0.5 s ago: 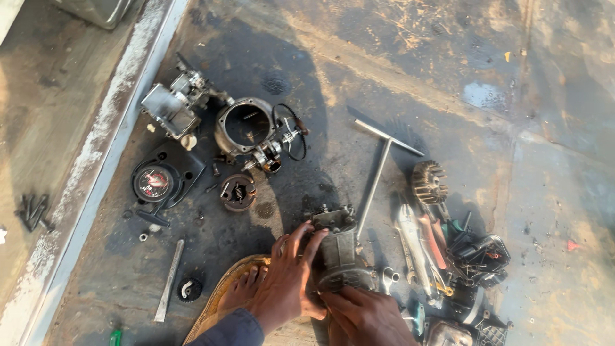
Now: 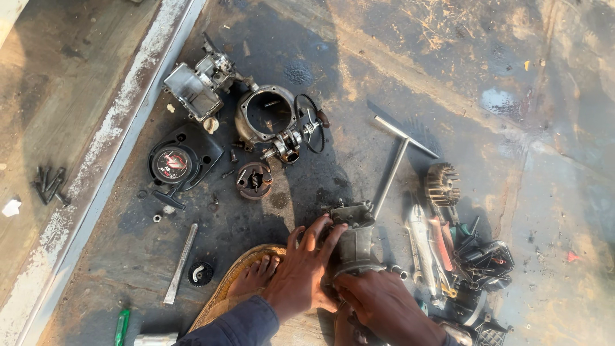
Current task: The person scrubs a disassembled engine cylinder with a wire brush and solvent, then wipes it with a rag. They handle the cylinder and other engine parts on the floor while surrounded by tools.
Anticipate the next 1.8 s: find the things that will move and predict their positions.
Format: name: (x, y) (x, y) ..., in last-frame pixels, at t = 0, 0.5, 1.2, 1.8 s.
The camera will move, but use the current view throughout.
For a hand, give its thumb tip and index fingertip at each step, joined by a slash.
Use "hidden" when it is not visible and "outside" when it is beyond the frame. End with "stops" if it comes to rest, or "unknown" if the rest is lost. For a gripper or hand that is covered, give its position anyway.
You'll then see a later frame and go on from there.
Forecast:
left hand: (338, 314)/(340, 225) (337, 316)/(340, 224) (332, 290)/(357, 281) (321, 297)/(341, 286)
right hand: (349, 293)/(342, 295) (356, 301)/(356, 293) (365, 281)/(368, 256) (358, 290)/(359, 274)

